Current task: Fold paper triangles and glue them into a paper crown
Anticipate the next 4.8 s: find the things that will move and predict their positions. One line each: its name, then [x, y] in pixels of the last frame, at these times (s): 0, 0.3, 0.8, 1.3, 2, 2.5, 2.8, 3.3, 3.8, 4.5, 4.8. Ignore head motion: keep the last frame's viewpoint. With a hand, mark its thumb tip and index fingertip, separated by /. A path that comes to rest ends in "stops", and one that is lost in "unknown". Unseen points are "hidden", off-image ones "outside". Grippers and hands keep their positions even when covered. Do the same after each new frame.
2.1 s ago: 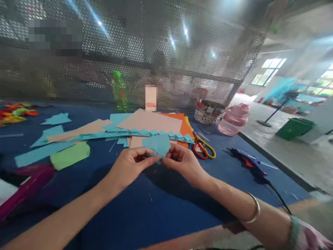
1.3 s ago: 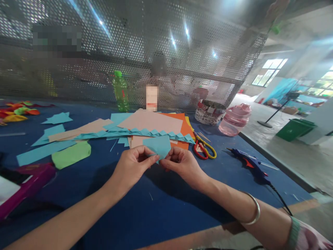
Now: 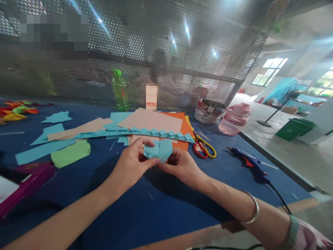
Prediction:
left hand: [161, 160]/[153, 148] [162, 152]/[151, 136] [160, 153]/[157, 142] [160, 147]/[157, 142] [161, 155]/[160, 157] [164, 159]/[160, 166] [166, 160]/[163, 169] [168, 162]/[164, 171] [168, 162]/[166, 171] [168, 169]/[165, 171] [168, 170]/[165, 172]
right hand: [155, 171]/[159, 161] [157, 165]/[161, 157] [158, 165]/[160, 157] [158, 164]/[161, 155] [164, 154]/[162, 147] [162, 156]/[164, 158] [163, 155]/[166, 159] [163, 156]/[167, 160] [163, 156]/[168, 161] stops

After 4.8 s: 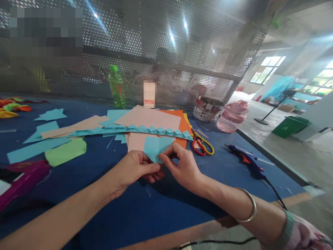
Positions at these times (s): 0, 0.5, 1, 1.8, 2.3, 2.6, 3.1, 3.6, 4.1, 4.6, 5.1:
small folded light blue paper: [156, 147] [156, 148] [159, 145] [163, 145] [166, 150] [167, 150] [167, 150] [169, 147] [164, 155] [155, 150] [157, 149]
left hand: [165, 167]/[163, 170] [164, 167]/[160, 173] [162, 162]/[156, 167] [163, 164]/[154, 166] [163, 168]/[155, 171] [164, 163]/[161, 168] [162, 166]/[155, 171] [166, 160]/[160, 162] [160, 150]/[156, 157] [151, 145]/[152, 146] [157, 152]/[155, 149]
right hand: [160, 156]/[164, 160] [162, 154]/[167, 150] [162, 151]/[170, 140] [159, 156]/[170, 132] [160, 155]/[167, 137] [160, 154]/[167, 138] [160, 154]/[167, 138] [163, 151]/[168, 138] [160, 155]/[165, 139] [172, 154]/[159, 144] [158, 161]/[156, 161]

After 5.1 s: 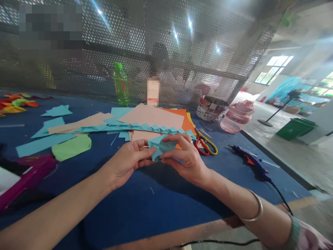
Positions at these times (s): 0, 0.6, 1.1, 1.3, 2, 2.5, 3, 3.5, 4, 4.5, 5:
left hand: [162, 149]/[159, 147] [167, 155]/[167, 146] [166, 161]/[168, 146] [166, 161]/[168, 144] [167, 160]/[169, 145] [169, 160]/[167, 146] [169, 159]/[165, 149] [168, 155]/[164, 147] [169, 164]/[163, 153] [164, 152]/[158, 145] [159, 147]/[157, 149]
right hand: [162, 159]/[160, 159] [162, 155]/[170, 153] [163, 153]/[170, 154] [164, 152]/[171, 154] [165, 151]/[172, 155] [164, 153]/[172, 156] [162, 154]/[173, 136] [163, 154]/[172, 136] [162, 157]/[170, 138] [167, 151]/[172, 135] [174, 154]/[169, 130]

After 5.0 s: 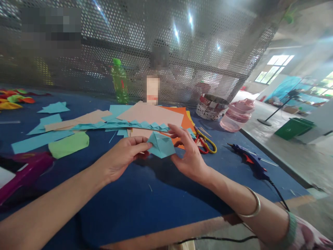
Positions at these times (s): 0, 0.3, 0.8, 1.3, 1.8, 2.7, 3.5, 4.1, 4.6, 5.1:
left hand: [158, 144]/[156, 146] [159, 142]/[157, 146] [160, 146]/[157, 144] [163, 153]/[156, 149] [166, 156]/[162, 151] [164, 157]/[162, 146] [166, 154]/[161, 161] [165, 154]/[150, 160] [161, 154]/[151, 158] [163, 156]/[156, 161]
right hand: [173, 152]/[168, 127] [171, 148]/[158, 150] [164, 159]/[155, 156] [160, 158]/[160, 158] [161, 152]/[166, 154] [158, 155]/[167, 136] [159, 156]/[166, 136] [162, 154]/[167, 140] [162, 154]/[165, 138] [161, 157]/[163, 140]

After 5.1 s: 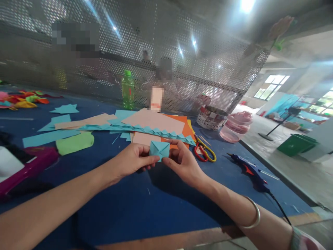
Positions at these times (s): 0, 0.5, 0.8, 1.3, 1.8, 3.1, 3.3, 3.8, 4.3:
small folded light blue paper: [160, 150] [160, 151] [159, 148] [156, 164] [154, 172] stops
left hand: [164, 159]/[156, 164] [162, 159]/[154, 163] [159, 152]/[150, 159] [157, 160]/[150, 172] [154, 172]/[141, 180] [137, 191]/[152, 188] [139, 191]/[155, 185] [141, 193]/[153, 187] [142, 193]/[151, 190]
right hand: [161, 160]/[165, 144] [160, 162]/[164, 144] [168, 151]/[170, 140] [162, 161]/[159, 159] [156, 176]/[158, 174] [160, 179]/[153, 182] [161, 179]/[154, 184] [166, 179]/[155, 185] [167, 178]/[160, 187]

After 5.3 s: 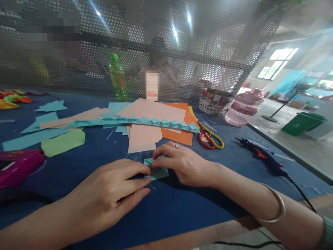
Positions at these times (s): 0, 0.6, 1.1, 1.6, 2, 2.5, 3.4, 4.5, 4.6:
left hand: [144, 188]/[155, 185] [142, 182]/[152, 172] [141, 190]/[154, 184] [139, 192]/[156, 185] [141, 196]/[156, 184] [143, 195]/[155, 186] [143, 196]/[156, 185] [142, 191]/[156, 181] [143, 190]/[157, 179]
right hand: [172, 164]/[152, 168] [161, 171]/[156, 174] [167, 170]/[160, 176] [166, 170]/[163, 180] [166, 171]/[162, 179] [174, 177]/[160, 186] [175, 164]/[152, 166] [167, 166]/[160, 171] [168, 167]/[160, 172]

